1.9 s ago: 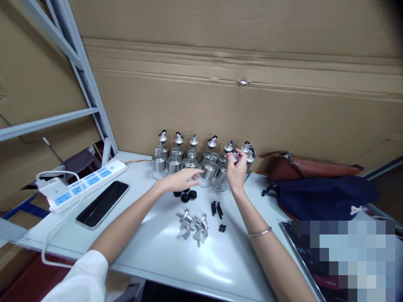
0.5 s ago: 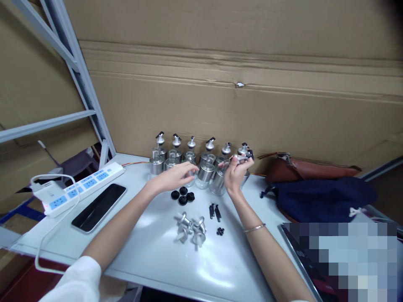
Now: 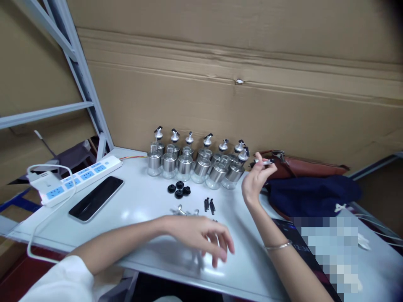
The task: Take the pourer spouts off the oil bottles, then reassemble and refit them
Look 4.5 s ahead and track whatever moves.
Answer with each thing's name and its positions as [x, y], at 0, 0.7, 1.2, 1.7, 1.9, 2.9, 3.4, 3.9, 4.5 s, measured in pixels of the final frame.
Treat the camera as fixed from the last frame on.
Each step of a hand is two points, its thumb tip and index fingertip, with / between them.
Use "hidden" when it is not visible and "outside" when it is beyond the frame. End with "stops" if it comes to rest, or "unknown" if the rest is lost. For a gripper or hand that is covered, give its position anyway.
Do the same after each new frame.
silver pourer spout: [264, 163] [247, 175] [209, 215] [210, 232] [211, 234] [203, 237] [204, 233] [205, 235] [209, 244]
black spout lever: hidden hidden [214, 210] [214, 224] [214, 226] [212, 230] [213, 233] [215, 233] [217, 234]
left hand: [227, 259]/[227, 254] [221, 241]/[196, 252] [215, 242]/[206, 244] [211, 245]/[203, 250] [209, 238]/[200, 251] [201, 228]/[199, 248] [203, 237]/[210, 244] [212, 253]/[208, 236] [218, 257]/[205, 250]
right hand: [260, 161]/[260, 161] [240, 175]/[241, 173] [198, 219]/[202, 204] [206, 242]/[203, 223] [205, 238]/[206, 229] [208, 242]/[202, 224] [203, 244]/[211, 229] [206, 246]/[210, 227] [213, 247]/[216, 234]

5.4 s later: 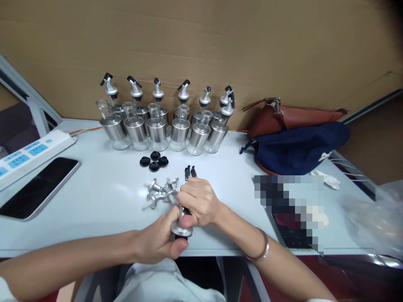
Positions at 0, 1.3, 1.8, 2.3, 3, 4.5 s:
silver pourer spout: [181, 226] [182, 221] [182, 214] [175, 216] [174, 225] [178, 230]
black spout lever: [187, 211] hidden hidden [183, 210] [183, 216] [197, 171]
black rubber stopper: [181, 237] [181, 231] [180, 222] hidden hidden hidden
left hand: [187, 240]/[178, 229] [186, 238]/[183, 228] [186, 226]/[189, 220] [192, 250]/[183, 219] [187, 237]/[168, 227] [188, 237]/[182, 233]
right hand: [183, 231]/[188, 210] [187, 214]/[190, 209] [185, 198]/[188, 206] [172, 233]/[189, 207] [176, 215]/[187, 211] [206, 175]/[196, 173]

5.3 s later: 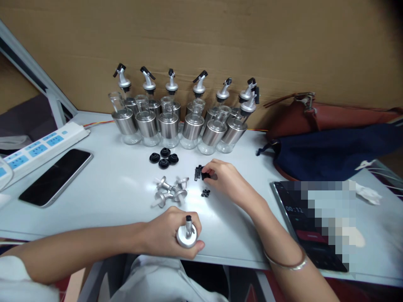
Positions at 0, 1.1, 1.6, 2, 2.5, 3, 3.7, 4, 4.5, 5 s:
small black spout cap: [188, 218] [189, 219] [189, 219] [189, 219] [188, 219] [189, 219] [190, 219] [189, 219] [190, 215] [199, 201]
left hand: [197, 244]/[191, 238] [197, 244]/[191, 238] [197, 244]/[191, 238] [197, 245]/[191, 239] [197, 245]/[191, 239] [197, 245]/[191, 239] [197, 244]/[191, 238] [197, 244]/[191, 238] [194, 244]/[187, 242] [193, 253]/[181, 247]
right hand: [210, 179]/[203, 175] [201, 180]/[197, 180] [198, 181]/[195, 180] [207, 177]/[200, 180] [208, 180]/[201, 181] [209, 179]/[205, 184] [199, 179]/[196, 182] [197, 180]/[195, 182] [192, 208]/[194, 213] [190, 216]/[205, 226]

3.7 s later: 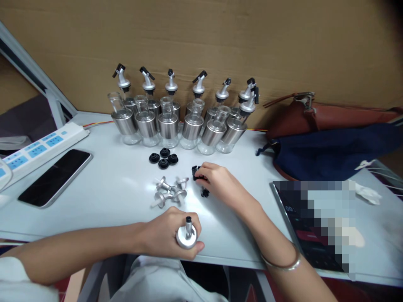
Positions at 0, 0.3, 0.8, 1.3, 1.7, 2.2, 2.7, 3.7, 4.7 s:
silver pourer spout: [187, 235] [187, 235] [186, 233] [188, 238] [190, 237] [189, 235] [189, 235] [186, 194] [179, 191]
small black spout cap: [189, 219] [188, 219] [189, 215] [198, 201] [204, 193] [210, 184] [206, 187] hidden hidden
left hand: [197, 244]/[190, 238] [197, 244]/[190, 238] [194, 244]/[186, 242] [193, 253]/[181, 248] [197, 253]/[188, 248] [200, 252]/[193, 243] [199, 250]/[192, 243] [184, 177]/[171, 204] [165, 199]/[156, 198]
right hand: [199, 179]/[196, 182] [197, 180]/[195, 183] [192, 208]/[193, 213] [189, 217]/[205, 226] [190, 207]/[213, 217] [214, 183]/[208, 187] [215, 186]/[207, 192] [187, 198]/[193, 209] [178, 180]/[196, 206]

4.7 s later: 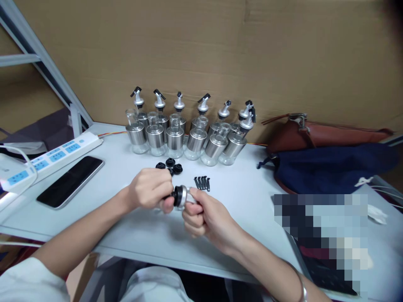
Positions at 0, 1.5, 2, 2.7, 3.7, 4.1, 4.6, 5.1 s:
silver pourer spout: [184, 197] [176, 210] hidden hidden [165, 211] stops
black rubber stopper: [176, 196] [158, 158] stops
glass oil bottle with steel sleeve: [233, 147] [233, 147] [233, 147] [233, 157] [210, 240] [219, 238] [236, 160] [232, 145]
silver pourer spout: [247, 122] [247, 122] [247, 122] [256, 131] [241, 225] [273, 198] [281, 122] [279, 121]
black spout lever: [254, 115] [254, 115] [254, 115] [262, 126] [259, 217] [292, 189] [287, 120] [288, 115]
left hand: [175, 201]/[164, 202] [175, 237]/[191, 179] [177, 225]/[191, 183] [179, 259]/[198, 256] [212, 272]/[219, 226] [214, 276]/[217, 208] [209, 242]/[216, 216] [210, 238]/[214, 215]
right hand: [185, 186]/[200, 211] [183, 216]/[178, 193] [181, 213]/[172, 192] [248, 134]/[249, 131] [243, 238]/[225, 214] [301, 203]/[261, 192] [279, 118]/[272, 126] [269, 127]/[265, 131]

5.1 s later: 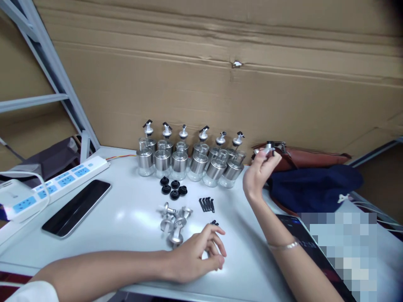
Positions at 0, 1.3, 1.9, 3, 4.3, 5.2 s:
silver pourer spout: [267, 151] [206, 242] [206, 245] [217, 287] outside outside
black spout lever: [273, 147] hidden [219, 238] [219, 195] [211, 203] [210, 201]
left hand: [224, 263]/[224, 238] [212, 265]/[212, 251] [213, 258]/[209, 258] outside/[225, 286] outside outside
right hand: [260, 156]/[258, 158] [202, 258]/[202, 227] [218, 254]/[209, 221] [221, 189]/[225, 200] [215, 210]/[213, 207] [211, 208]/[208, 212]

